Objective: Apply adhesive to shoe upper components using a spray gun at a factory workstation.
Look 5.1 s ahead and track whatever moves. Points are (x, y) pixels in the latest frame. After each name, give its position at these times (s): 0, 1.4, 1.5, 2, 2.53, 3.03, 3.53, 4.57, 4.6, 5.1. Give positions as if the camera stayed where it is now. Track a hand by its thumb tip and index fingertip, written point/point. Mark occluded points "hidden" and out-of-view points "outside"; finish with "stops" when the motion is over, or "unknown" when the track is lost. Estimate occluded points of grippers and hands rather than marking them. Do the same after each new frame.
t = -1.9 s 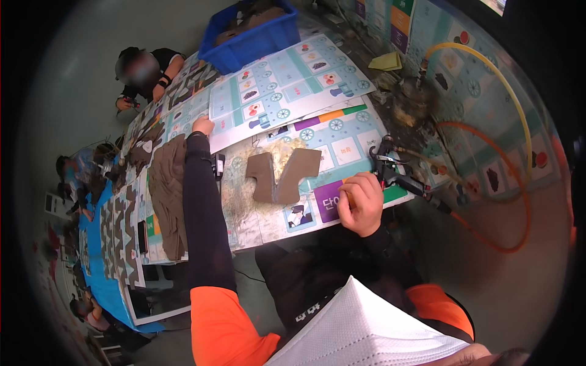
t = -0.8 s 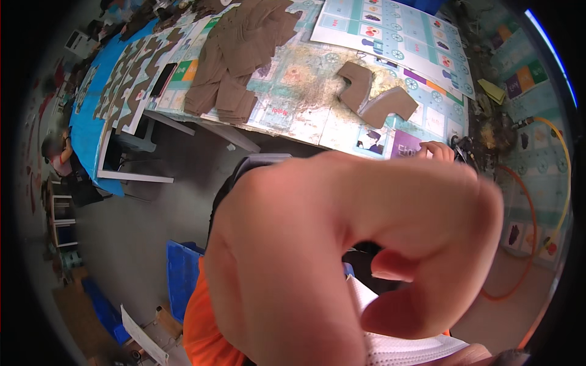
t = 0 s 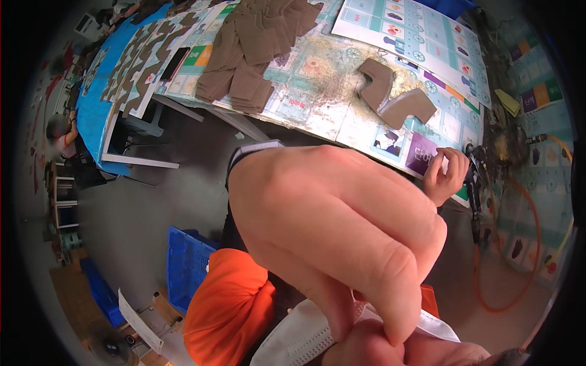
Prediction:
brown V-shaped shoe upper piece: (394, 102) (394, 102) (394, 102) (394, 102) (394, 102) (422, 68) (378, 1) outside stops
left hand: (353, 329)/(364, 313) (250, 45)/(244, 16) (251, 45)/(241, 15) (239, 41)/(236, 25) (302, 47)/(291, 42) (408, 48)/(401, 48) outside outside outside outside
right hand: (442, 153)/(444, 151) (440, 154)/(442, 152) (439, 154)/(441, 152) (441, 156)/(442, 155) (483, 179)/(489, 171) (441, 160)/(443, 155) (435, 163)/(439, 156) (435, 162)/(439, 156) stops

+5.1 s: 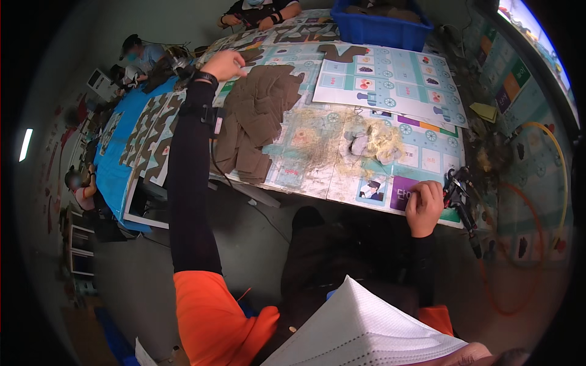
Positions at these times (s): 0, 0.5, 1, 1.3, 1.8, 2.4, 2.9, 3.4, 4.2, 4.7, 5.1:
brown V-shaped shoe upper piece: hidden (256, 113) (273, 119) (375, 142) (370, 150) stops
black spray gun with hoses: (460, 195) (460, 195) (460, 195) (460, 195) (460, 195) (460, 192) (455, 161) (400, 114) (390, 117) (389, 118) (390, 123)
left hand: (246, 75)/(242, 65) (252, 128)/(241, 108) (265, 97)/(257, 92) (362, 124)/(352, 118) (357, 137)/(347, 135) (315, 155)/(317, 148) (311, 156)/(313, 151) stops
right hand: (417, 192)/(417, 190) (416, 190)/(416, 191) (398, 193)/(404, 170) (406, 147)/(406, 138) (400, 153)/(408, 143) (463, 215)/(469, 187) (465, 175)/(460, 154) (405, 122)/(405, 130) (399, 127)/(402, 130) (400, 128)/(404, 132) (401, 135)/(405, 139)

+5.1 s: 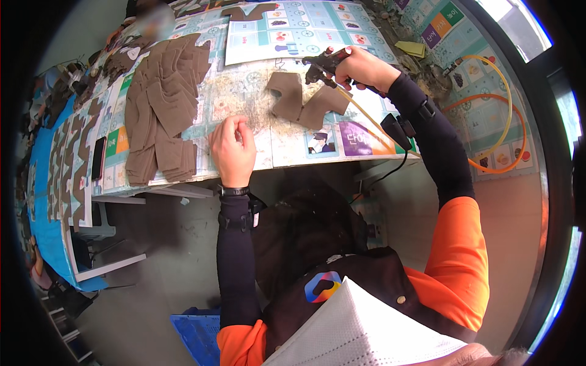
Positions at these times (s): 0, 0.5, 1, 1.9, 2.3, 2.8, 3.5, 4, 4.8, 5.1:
brown V-shaped shoe upper piece: (307, 103) (307, 103) (307, 103) (307, 103) (307, 103) (307, 103) (307, 103) (307, 103) (269, 13) (247, 37)
black spray gun with hoses: (327, 68) (327, 76) (327, 87) (327, 105) (338, 101) (348, 94) (364, 84) (367, 88) (404, 116) (405, 116)
left hand: (243, 124)/(245, 121) (243, 124)/(245, 120) (243, 124)/(244, 121) (243, 124)/(244, 119) (243, 124)/(244, 120) (242, 124)/(243, 121) (242, 124)/(242, 120) (242, 123)/(242, 119) (246, 16)/(240, 21) (233, 47)/(227, 48)
right hand: (342, 78)/(348, 81) (347, 90)/(346, 89) (345, 100)/(340, 97) (343, 120)/(336, 115) (357, 121)/(359, 119) (364, 112)/(369, 115) (376, 97)/(378, 101) (378, 102)/(374, 102) (405, 130)/(412, 112) (403, 127)/(411, 111)

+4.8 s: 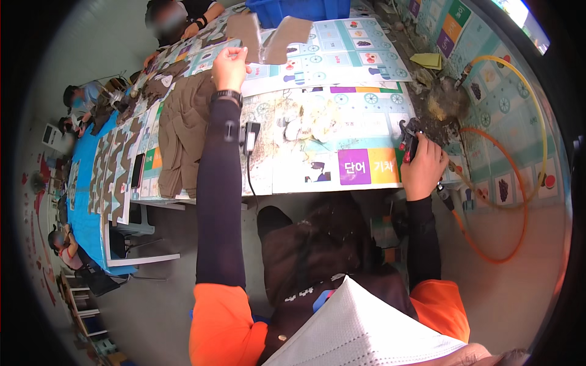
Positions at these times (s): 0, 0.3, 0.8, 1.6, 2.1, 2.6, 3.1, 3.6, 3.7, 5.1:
brown V-shaped shoe upper piece: (269, 46) (260, 68) (246, 75) stops
brown V-shaped shoe upper piece: hidden hidden (187, 131) (185, 140) (276, 137) (310, 131) stops
black spray gun with hoses: (410, 140) (411, 139) (409, 144) (416, 157) (416, 157) (416, 157) (404, 142) (408, 144) (406, 136) (302, 96)
left hand: (248, 52)/(246, 56) (249, 78)/(243, 79) (181, 140)/(170, 124) (177, 143)/(168, 131) (255, 137)/(249, 129) (288, 124)/(280, 126) (264, 141)/(258, 138) (255, 156)/(255, 151) stops
right hand: (415, 154)/(421, 134) (413, 152)/(421, 133) (422, 157)/(423, 129) (383, 174)/(376, 160) (327, 151)/(330, 133) (346, 118)/(352, 109) (399, 143)/(404, 123) (426, 164)/(424, 140) (421, 153)/(421, 135) (331, 98)/(333, 100)

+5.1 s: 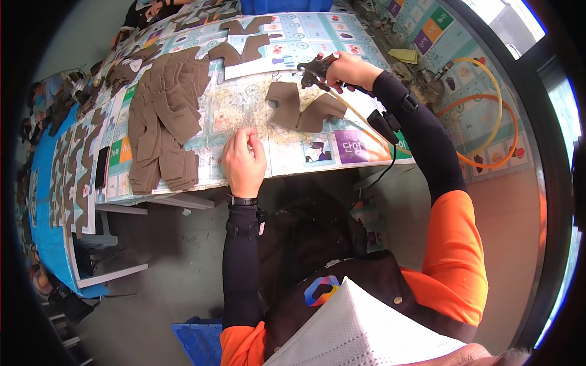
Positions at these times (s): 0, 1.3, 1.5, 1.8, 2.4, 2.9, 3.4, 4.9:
black spray gun with hoses: (320, 72) (321, 84) (321, 89) (321, 100) (326, 105) (331, 109) (345, 99) (388, 117)
right hand: (332, 80)/(333, 83) (336, 95)/(335, 97) (337, 101)/(334, 101) (337, 112)/(334, 110) (345, 121)/(344, 119) (348, 125)/(347, 124) (357, 115)/(348, 110) (389, 131)/(385, 115)

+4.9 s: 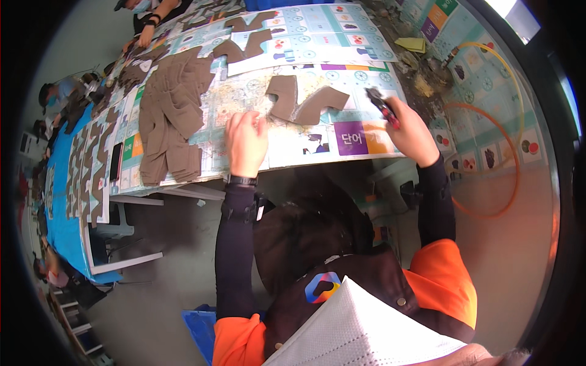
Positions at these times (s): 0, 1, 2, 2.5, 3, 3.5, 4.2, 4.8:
brown V-shaped shoe upper piece: (305, 106) (306, 99) (297, 29) (294, 47) stops
brown V-shaped shoe upper piece: hidden hidden hidden hidden (185, 88) (177, 99) (201, 93) (300, 107)
black spray gun with hoses: (384, 107) (402, 112) stops
left hand: (260, 120)/(257, 115) (287, 94)/(284, 93) (281, 30)/(281, 34) (272, 44)/(276, 50) (175, 81)/(167, 75) (173, 116)/(161, 94) (187, 69)/(173, 61) (279, 100)/(270, 111)
right hand: (390, 123)/(386, 105) (409, 125)/(411, 105) (407, 124)/(414, 109) stops

